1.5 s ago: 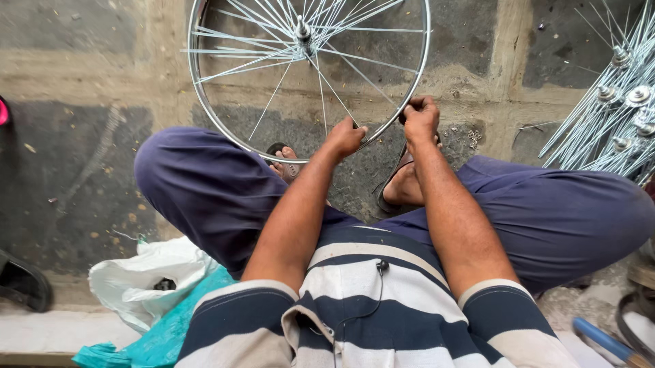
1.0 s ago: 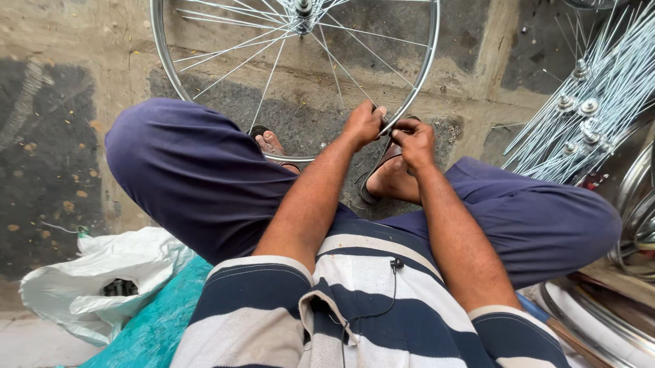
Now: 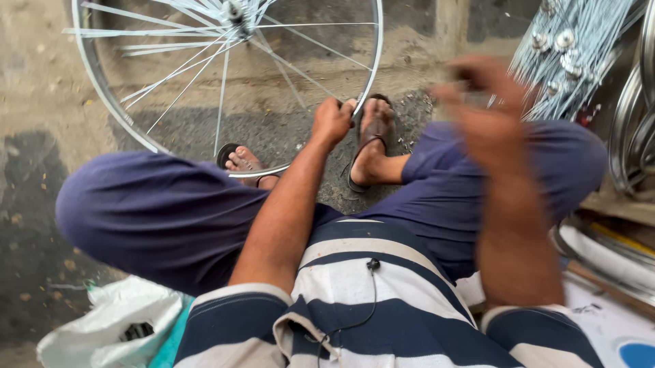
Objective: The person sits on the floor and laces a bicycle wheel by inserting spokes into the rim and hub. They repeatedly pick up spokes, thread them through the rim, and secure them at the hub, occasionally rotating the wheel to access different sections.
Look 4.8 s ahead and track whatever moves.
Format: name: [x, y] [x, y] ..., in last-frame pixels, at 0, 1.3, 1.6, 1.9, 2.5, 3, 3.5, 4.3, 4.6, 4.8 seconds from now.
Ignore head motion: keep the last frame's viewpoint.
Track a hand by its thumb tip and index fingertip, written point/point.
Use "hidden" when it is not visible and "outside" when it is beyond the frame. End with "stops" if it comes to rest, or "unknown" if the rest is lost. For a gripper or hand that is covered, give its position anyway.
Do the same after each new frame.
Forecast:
silver spoked bicycle wheel: [238, 22] [265, 7] [289, 11] [290, 23] [292, 10] [275, 10] [279, 10] stops
left hand: [351, 103]/[344, 115] [361, 106]/[356, 111] [357, 103]/[352, 112] [350, 108]/[339, 120] [359, 105]/[352, 117] [369, 97]/[363, 109] [379, 92]/[371, 102] [381, 91]/[371, 97] [383, 90]/[356, 79] [402, 100]/[391, 95]
right hand: [443, 98]/[454, 84] [442, 117]/[444, 113] [459, 155]/[461, 153] [447, 158]/[447, 154] [430, 147]/[428, 152] [555, 108]/[553, 107] [563, 62]/[566, 57] [411, 93]/[411, 91] [409, 93]/[407, 91] [402, 96]/[400, 91]

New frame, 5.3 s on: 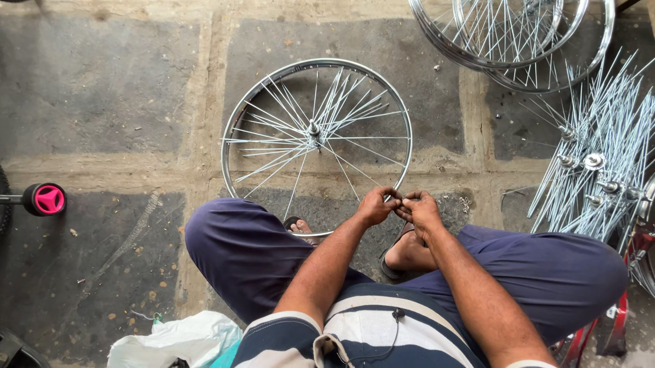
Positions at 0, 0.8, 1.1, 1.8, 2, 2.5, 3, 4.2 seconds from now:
silver spoked bicycle wheel: [314, 136] [321, 132] [321, 133] [313, 143] [309, 145] [304, 149] [305, 149] [305, 144]
left hand: [398, 203]/[396, 196] [394, 192]/[394, 191] [391, 192]/[395, 190] [373, 201]/[371, 204] [374, 199]/[369, 198] [378, 196]/[371, 194] stops
right hand: [405, 199]/[409, 195] [398, 195]/[399, 191] [398, 195]/[401, 191] [404, 188]/[406, 183] [397, 196]/[398, 191] [385, 207]/[395, 200] [384, 206]/[397, 201] [385, 203]/[400, 202]

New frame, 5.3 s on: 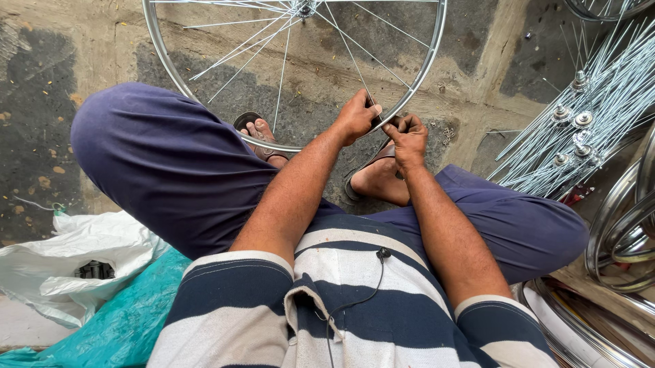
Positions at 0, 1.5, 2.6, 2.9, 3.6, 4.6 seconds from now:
silver spoked bicycle wheel: [303, 6] [317, 1] [321, 4] [319, 4] outside [305, 4]
right hand: [384, 127]/[401, 130] [385, 126]/[390, 121] [384, 133]/[390, 126] [384, 133]/[390, 128] [379, 125]/[385, 123] [385, 128]/[385, 124]

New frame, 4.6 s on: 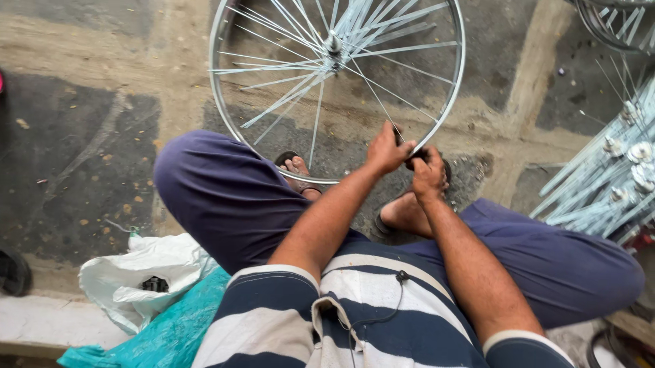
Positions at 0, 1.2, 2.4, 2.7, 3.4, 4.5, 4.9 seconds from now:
silver spoked bicycle wheel: [335, 54] [332, 55] [327, 58] [329, 59] [356, 64] [370, 54] [369, 53]
left hand: [410, 143]/[394, 129] [327, 68]/[330, 73] [340, 125]/[340, 135] [377, 132]/[372, 134] [420, 144]/[417, 150] [426, 149]/[422, 152] [426, 150]/[422, 152]
right hand: [414, 154]/[414, 150] [393, 146]/[406, 149] [389, 148]/[415, 137] [396, 142]/[420, 132] [599, 154]/[627, 152] [491, 173]/[494, 167] [497, 175]/[498, 172]

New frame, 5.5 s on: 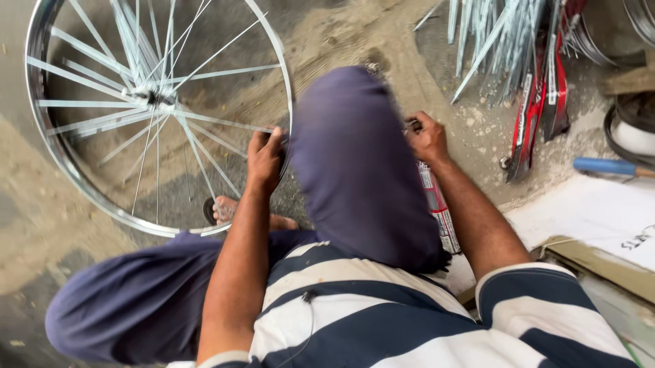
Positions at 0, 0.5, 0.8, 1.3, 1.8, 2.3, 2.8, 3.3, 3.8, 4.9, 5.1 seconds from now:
silver spoked bicycle wheel: [159, 98] [164, 88] [159, 93] [155, 110] [171, 112] [173, 125] [170, 129] [168, 127] [160, 134] [187, 103] [193, 95]
left hand: [276, 131]/[279, 128] [262, 148]/[271, 137] [270, 142]/[275, 136] [281, 131]/[285, 133] [289, 126]/[292, 130] [288, 126]/[293, 131] [282, 128]/[293, 135] [282, 128]/[293, 137] [291, 126]/[295, 125] [299, 121]/[302, 124] [301, 118]/[305, 124]
right hand: [410, 128]/[409, 121] [398, 122]/[394, 121] [390, 117]/[392, 119] [521, 36]/[525, 31] [293, 145]/[289, 138] [302, 133]/[305, 119] [302, 130]/[304, 120] [305, 132]/[304, 123] [290, 140]/[289, 131] [390, 158]/[412, 137] [388, 153]/[424, 131]

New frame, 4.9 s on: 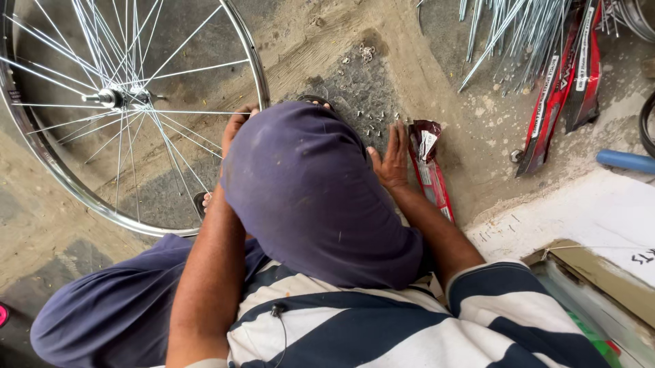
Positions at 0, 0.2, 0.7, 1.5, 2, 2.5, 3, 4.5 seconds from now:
silver spoked bicycle wheel: [129, 98] [133, 89] [130, 84] [113, 92] [116, 94] [111, 98] [110, 97] [103, 103]
small metal washer: hidden hidden hidden hidden hidden [361, 66] hidden [240, 115]
left hand: [256, 112]/[263, 115] [258, 110]/[265, 115] [257, 115]/[264, 121] [244, 110]/[251, 118] [248, 114]/[255, 121] [244, 116]/[251, 119] [252, 121]/[256, 122] [253, 101]/[263, 98]
right hand: [372, 148]/[394, 124] [368, 142]/[406, 118] [356, 122]/[380, 96] [371, 109]/[362, 100] [357, 77]/[369, 79] [363, 66]/[367, 62] [363, 28]/[363, 33] [240, 116]/[243, 107]

